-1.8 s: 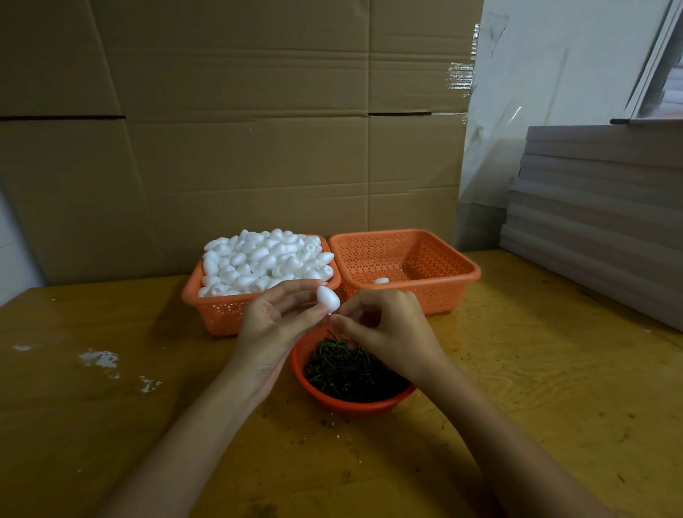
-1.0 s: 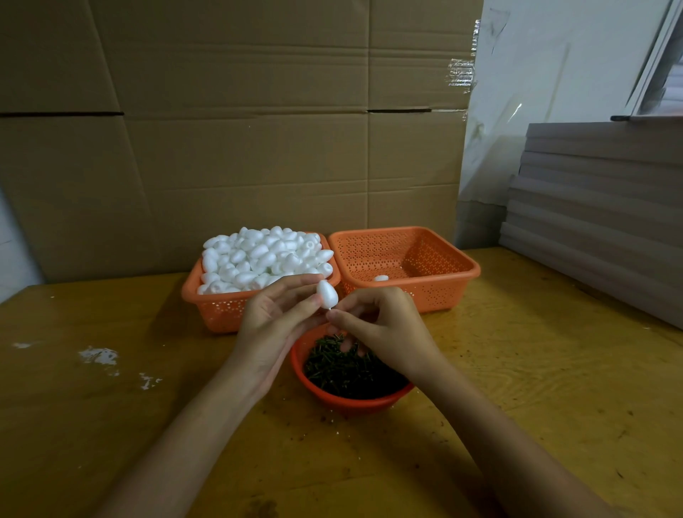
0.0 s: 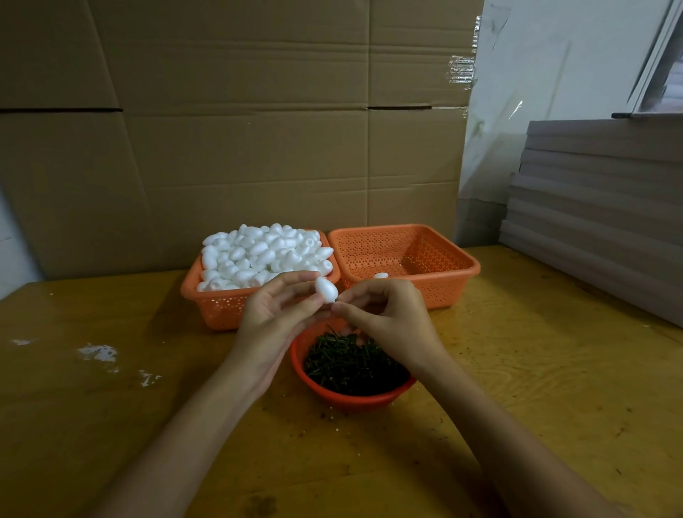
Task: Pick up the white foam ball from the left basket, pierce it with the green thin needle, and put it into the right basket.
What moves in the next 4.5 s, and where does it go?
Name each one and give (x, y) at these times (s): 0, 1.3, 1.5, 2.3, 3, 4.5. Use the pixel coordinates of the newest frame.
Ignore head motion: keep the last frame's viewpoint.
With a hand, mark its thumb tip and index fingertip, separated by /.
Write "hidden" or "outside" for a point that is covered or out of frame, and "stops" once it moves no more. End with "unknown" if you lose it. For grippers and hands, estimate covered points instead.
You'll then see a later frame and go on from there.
white foam ball: (327, 289) (408, 265) (408, 271) hidden hidden hidden
thin green needle: (335, 302) (418, 269) hidden hidden hidden hidden
left hand: (324, 294)/(320, 274) (307, 286)/(315, 274) (305, 285)/(314, 273) (275, 303)/(259, 289) (277, 300)/(257, 286) (243, 288)/(246, 268)
right hand: (337, 305)/(339, 304) (417, 264)/(418, 266) (416, 263)/(418, 260) (416, 271)/(429, 291) (414, 265)/(427, 291) (416, 263)/(429, 290)

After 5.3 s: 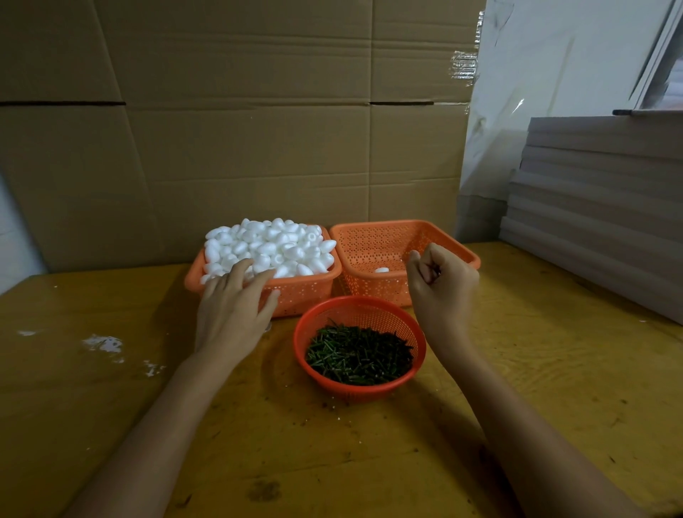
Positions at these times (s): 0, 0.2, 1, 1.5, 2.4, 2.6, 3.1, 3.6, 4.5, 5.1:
white foam ball: hidden hidden hidden hidden (312, 287) (317, 290) (319, 290) (316, 291) (319, 290) (323, 295)
left hand: (271, 290)/(266, 270) (273, 288)/(264, 272) (258, 279)/(257, 268) (255, 266)/(252, 260) (317, 297)/(309, 273) (322, 299)/(318, 274) (324, 299)/(321, 276) (326, 297)/(320, 274) (328, 297)/(325, 274) (329, 301)/(328, 278)
right hand: (418, 258)/(430, 284) (418, 257)/(431, 283) (414, 259)/(429, 284) (416, 259)/(430, 285) (346, 350)/(340, 347) (347, 349)/(339, 346) (353, 346)/(342, 345) (348, 326)/(340, 319) (354, 329)/(347, 322) (359, 338)/(351, 337)

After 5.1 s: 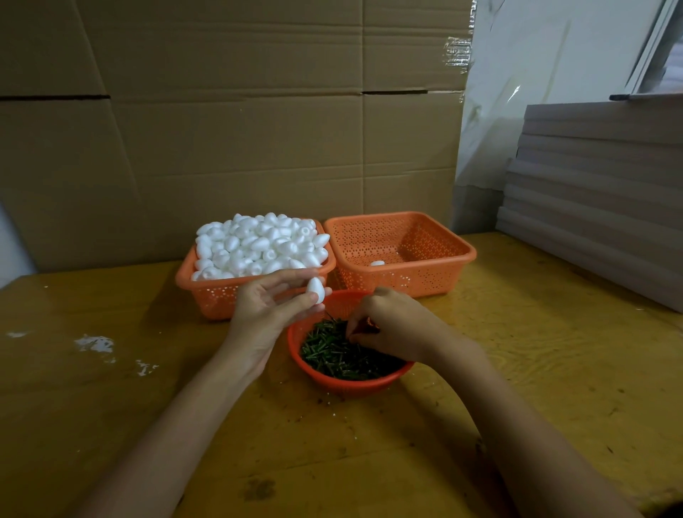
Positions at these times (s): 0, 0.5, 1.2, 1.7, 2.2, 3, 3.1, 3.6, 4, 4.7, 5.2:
right hand: (354, 333)/(346, 332) (356, 336)/(349, 333) (354, 337)/(344, 338) (354, 334)/(350, 337) (359, 339)/(343, 339) (346, 300)/(350, 294) (346, 299)/(350, 292) (349, 297)/(348, 290) (346, 292)/(341, 283) (340, 290)/(343, 281) (337, 291)/(343, 284)

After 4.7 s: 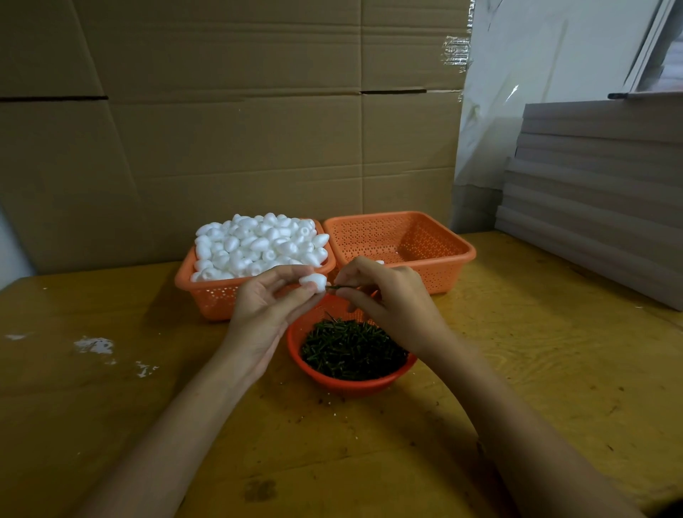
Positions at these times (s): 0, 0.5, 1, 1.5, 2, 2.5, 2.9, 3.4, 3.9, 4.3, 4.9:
left hand: (317, 287)/(317, 271) (323, 293)/(319, 276) (320, 291)/(318, 275) (318, 287)/(316, 272) (318, 286)/(316, 267) (319, 287)/(311, 266) (321, 288)/(315, 264) (320, 288)/(313, 264) (320, 288)/(313, 264) (319, 282)/(320, 255) (318, 284)/(318, 262)
right hand: (340, 291)/(343, 281) (337, 291)/(343, 284) (341, 289)/(339, 281) (337, 288)/(340, 280) (334, 291)/(336, 289) (324, 302)/(328, 303) (325, 306)/(328, 307) (328, 302)/(331, 302) stops

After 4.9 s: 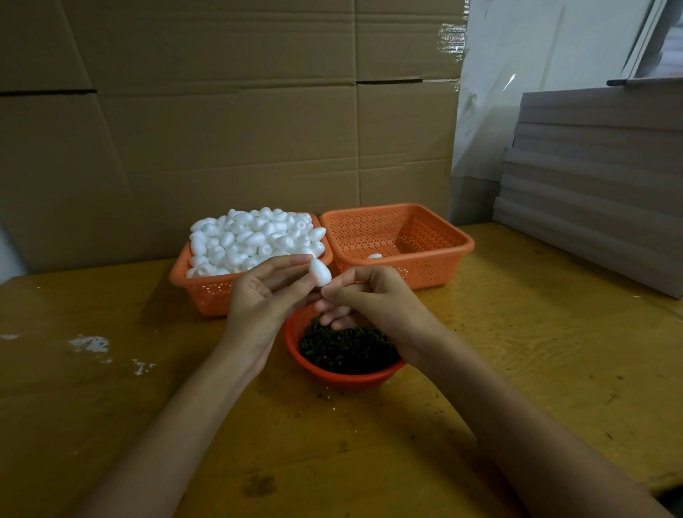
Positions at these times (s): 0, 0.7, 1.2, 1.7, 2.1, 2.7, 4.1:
white foam ball: (320, 272) (323, 268) (341, 249) (345, 253) (324, 277) stops
thin green needle: hidden hidden (344, 264) (356, 265) hidden hidden (334, 282)
left hand: (315, 278)/(314, 255) (316, 275)/(314, 248) (306, 268)/(308, 249) (313, 271)/(304, 240) (323, 284)/(321, 263) (321, 284)/(320, 264) (315, 279)/(313, 261)
right hand: (328, 292)/(327, 297) (331, 286)/(329, 290) (346, 265)/(340, 271) (361, 266)/(358, 269) (344, 285)/(341, 285) (346, 276)/(340, 283) (342, 284)/(343, 281)

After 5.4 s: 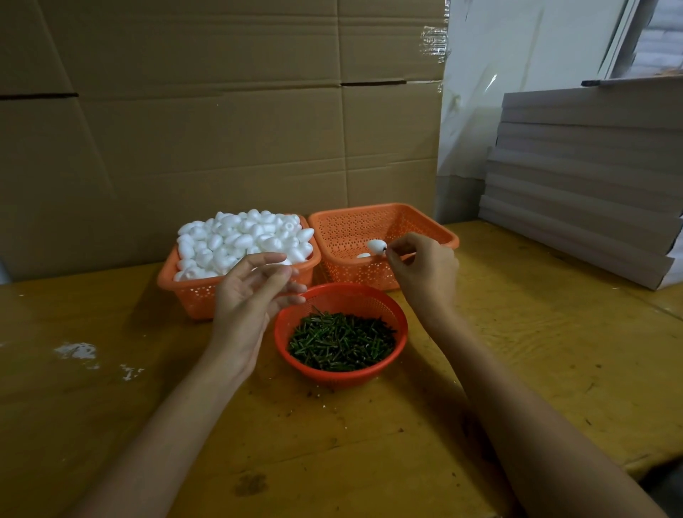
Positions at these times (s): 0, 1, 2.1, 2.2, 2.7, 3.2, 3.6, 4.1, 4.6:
white foam ball: hidden hidden hidden hidden (311, 247) (327, 256) (325, 262) (302, 276) (286, 271)
left hand: (288, 270)/(287, 258) (263, 296)/(241, 276) (254, 287)/(239, 265) (254, 286)/(240, 261) (296, 290)/(308, 253) (299, 296)/(324, 261) (311, 293)/(304, 243) (303, 283)/(301, 260) (298, 282)/(292, 258)
right hand: (390, 249)/(390, 247) (381, 239)/(389, 222) (379, 239)/(387, 223) (377, 240)/(384, 224) (340, 249)/(338, 212) (334, 260)/(325, 238) (329, 269)/(337, 252) (329, 275)/(328, 271) (329, 338)/(324, 334)

